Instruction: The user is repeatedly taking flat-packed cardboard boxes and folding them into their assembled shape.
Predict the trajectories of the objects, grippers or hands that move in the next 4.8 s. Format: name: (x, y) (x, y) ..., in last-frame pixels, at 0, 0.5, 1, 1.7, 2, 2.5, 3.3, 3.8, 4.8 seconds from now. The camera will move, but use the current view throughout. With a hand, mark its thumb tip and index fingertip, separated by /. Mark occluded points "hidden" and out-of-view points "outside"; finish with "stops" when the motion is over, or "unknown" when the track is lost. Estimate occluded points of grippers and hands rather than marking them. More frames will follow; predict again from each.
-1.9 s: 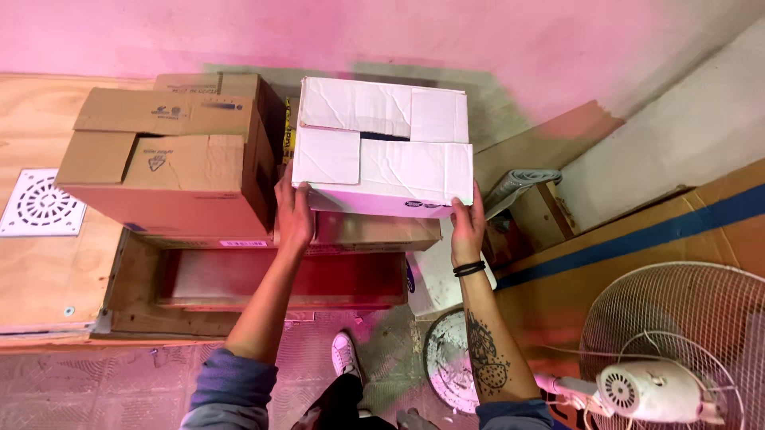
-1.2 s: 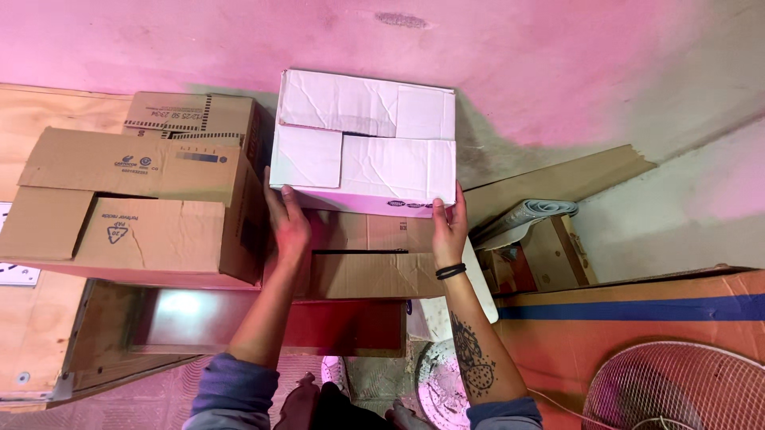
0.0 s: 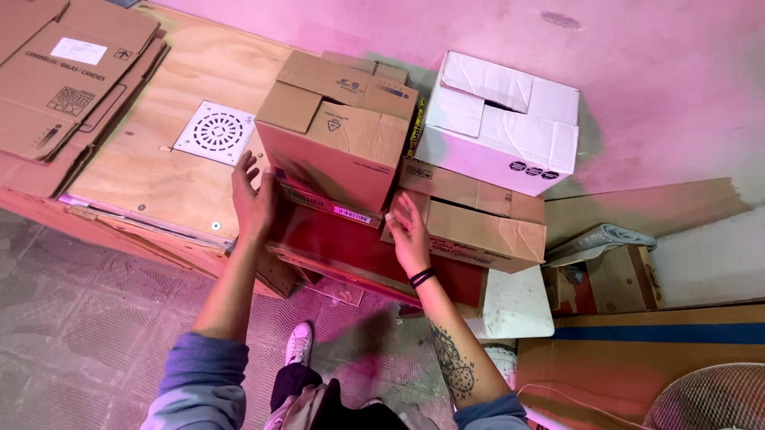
brown cardboard box with blue markings: (335, 131) (352, 96) (361, 29) (369, 41) (360, 38) stops
brown Caramelos/Balas/Candies cardboard box: (62, 69) (62, 69) (62, 69) (62, 69) (62, 69) (62, 69) (62, 69) (44, 66) (33, 29)
left hand: (271, 170)/(254, 155) (292, 156)/(278, 125) (303, 90)/(288, 53) (315, 92)/(304, 63) (309, 103)/(296, 75) (265, 191)/(267, 170) (29, 216)/(24, 200) outside outside
right hand: (388, 215)/(402, 194) (393, 172)/(428, 167) (390, 117)/(431, 108) (393, 113)/(434, 109) (388, 134)/(428, 122) (334, 211)/(347, 189) (158, 235)/(158, 212) (78, 165)/(78, 144) (114, 93)/(118, 86)

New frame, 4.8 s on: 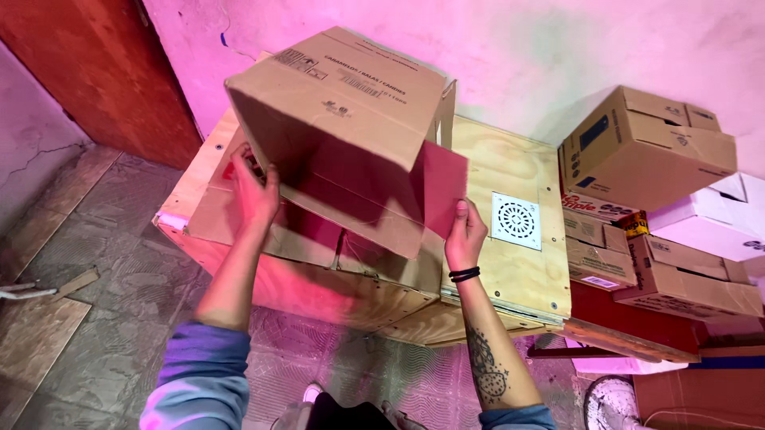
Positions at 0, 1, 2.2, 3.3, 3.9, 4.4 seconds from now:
brown Caramelos/Balas/Candies cardboard box: (344, 137) (386, 152) (379, 161) (380, 169) (374, 185) (382, 188)
left hand: (274, 167)/(247, 147) (251, 66)/(267, 58) outside (314, 87)/(328, 25) (371, 116)/(335, 108) (470, 190)/(454, 166)
right hand: (462, 202)/(451, 194) (571, 143)/(571, 118) (421, 230)/(451, 205) (422, 234)/(452, 207) (423, 229)/(452, 204) (456, 231)/(491, 218)

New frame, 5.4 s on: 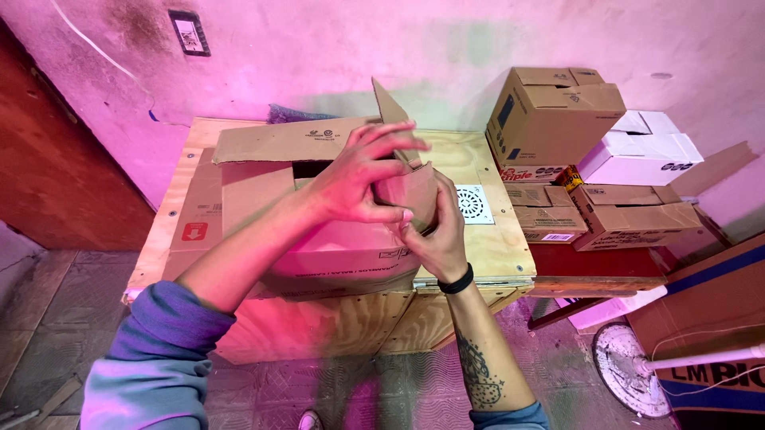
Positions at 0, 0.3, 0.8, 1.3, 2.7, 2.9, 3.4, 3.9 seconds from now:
brown Caramelos/Balas/Candies cardboard box: (325, 205) (325, 209) (324, 212) (311, 231) (308, 234) (307, 236) (305, 138) (332, 201)
left hand: (412, 214)/(404, 179) (407, 208)/(393, 175) (403, 191)/(393, 170) (382, 190)/(357, 191) (248, 225)/(201, 201) (223, 230)/(207, 226) (202, 235)/(164, 183) (242, 250)/(240, 233)
right hand: (403, 220)/(424, 172) (405, 215)/(423, 181) (406, 205)/(423, 182) (382, 198)/(393, 181) (381, 224)/(404, 193) (381, 228)/(394, 197) (425, 216)/(439, 180) (417, 228)/(422, 213)

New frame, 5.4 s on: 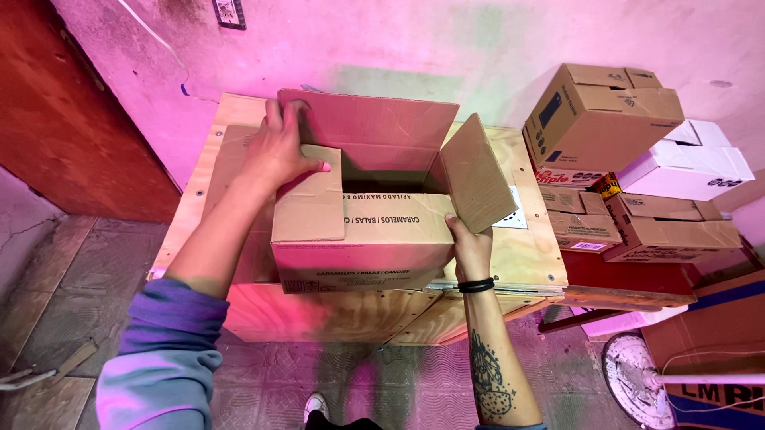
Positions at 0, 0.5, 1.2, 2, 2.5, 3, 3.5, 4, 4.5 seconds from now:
brown Caramelos/Balas/Candies cardboard box: (368, 201) (363, 212) (356, 205) (358, 206) (355, 203) (354, 204) (351, 204) (354, 200) (354, 206)
left hand: (329, 176)/(307, 114) (334, 180)/(314, 145) (424, 222)/(413, 204) (435, 224)/(434, 206) (434, 217)/(430, 210) (431, 207)/(427, 203) (433, 198)/(419, 200) (396, 199)/(398, 158) (277, 217)/(259, 195)
right hand: (447, 215)/(467, 205) (455, 211)/(488, 197) (452, 232)/(449, 212) (464, 212)/(451, 208) (428, 232)/(436, 215) (429, 231)/(432, 222) (427, 221)/(438, 212) (431, 212)/(463, 182) (423, 208)/(441, 188)

